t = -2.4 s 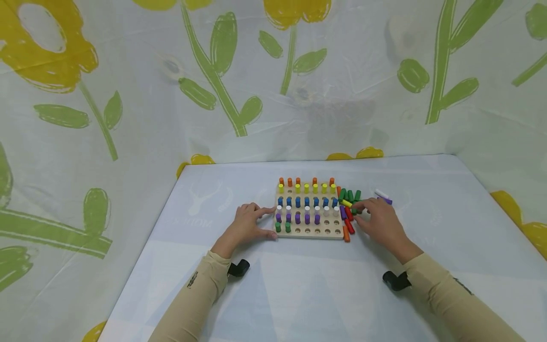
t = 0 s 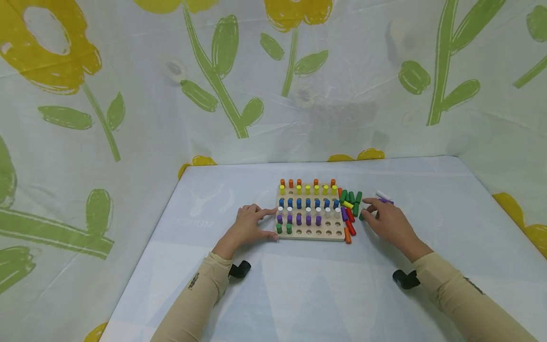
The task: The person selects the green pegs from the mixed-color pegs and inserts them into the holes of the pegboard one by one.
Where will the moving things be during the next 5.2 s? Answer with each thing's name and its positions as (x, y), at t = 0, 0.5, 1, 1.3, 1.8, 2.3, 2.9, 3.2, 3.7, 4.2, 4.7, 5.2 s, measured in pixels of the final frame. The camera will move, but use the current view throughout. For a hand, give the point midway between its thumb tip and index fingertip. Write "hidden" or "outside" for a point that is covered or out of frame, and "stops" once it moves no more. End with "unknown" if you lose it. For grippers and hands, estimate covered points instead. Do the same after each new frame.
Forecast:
green peg: (362, 216) (363, 213) (363, 213) (359, 213) (350, 216) (341, 220) (331, 222) (327, 223) (320, 224) (310, 225) (302, 225) (300, 226)
right hand: (362, 209) (362, 214) (361, 215) (357, 216) (349, 219) (339, 222) (327, 224) (323, 227) (315, 227) (306, 228) (298, 228) (296, 228)

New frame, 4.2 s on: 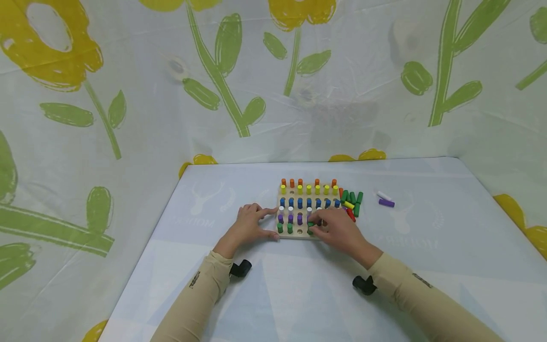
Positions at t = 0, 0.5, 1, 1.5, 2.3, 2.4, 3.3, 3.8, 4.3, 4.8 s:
green peg: (311, 225) (303, 225) (301, 226) stops
right hand: (307, 228) (299, 228) (297, 228) (298, 228) (312, 230) (315, 230) (327, 229) (337, 224) (347, 221) (354, 216)

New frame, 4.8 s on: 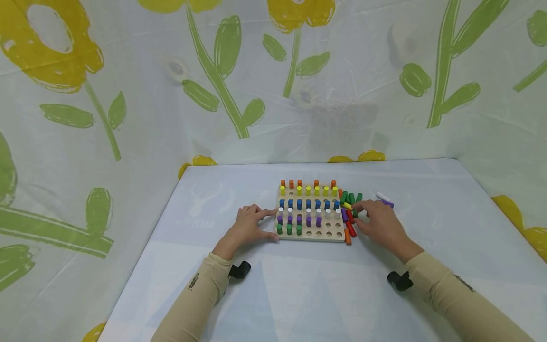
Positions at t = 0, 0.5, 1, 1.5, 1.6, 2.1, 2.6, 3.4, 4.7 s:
green peg: (356, 212) (356, 212) (357, 212) (358, 217) (358, 218) (359, 216) (359, 216) (351, 218) (331, 224)
right hand: (354, 217) (355, 211) (354, 213) (355, 212) (355, 211) (356, 216) (357, 219) (348, 223) (328, 228)

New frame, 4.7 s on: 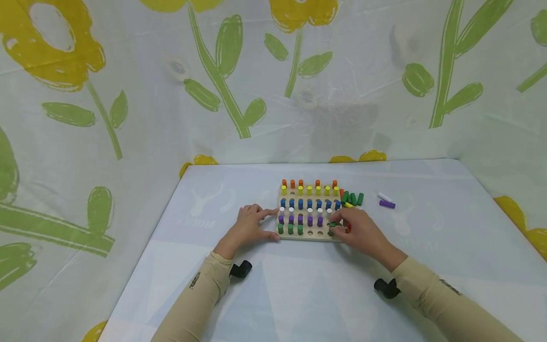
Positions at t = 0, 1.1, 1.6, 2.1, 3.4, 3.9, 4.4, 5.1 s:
green peg: (332, 224) (321, 226) (313, 227) (311, 229) stops
right hand: (329, 228) (316, 230) (310, 230) (308, 231) (324, 231) (334, 227) (344, 221) (355, 211)

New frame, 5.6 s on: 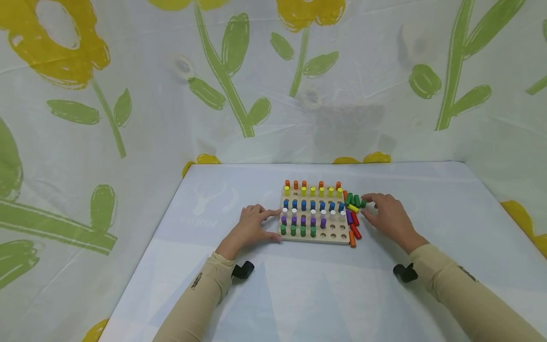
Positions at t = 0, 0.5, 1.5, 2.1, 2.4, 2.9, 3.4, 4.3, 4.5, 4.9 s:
green peg: (364, 201) (364, 200) (365, 202) (367, 209) (367, 210) (369, 207) (369, 208) (365, 211) (364, 211) (361, 214)

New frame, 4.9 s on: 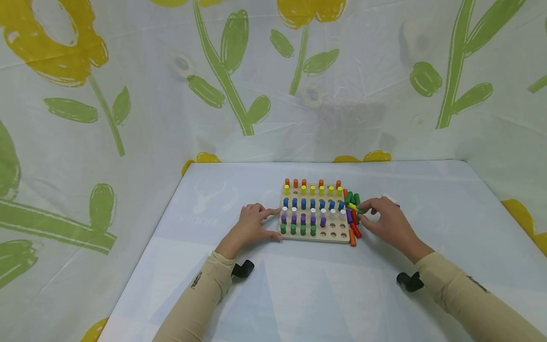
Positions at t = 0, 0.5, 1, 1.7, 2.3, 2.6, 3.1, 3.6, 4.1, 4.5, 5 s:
green peg: (361, 213) (354, 216) (344, 220) (331, 226) (324, 229) stops
right hand: (359, 215) (350, 219) (340, 224) (328, 229) (323, 230) (323, 231) (329, 227) (340, 224) (351, 216) (357, 211) (360, 206)

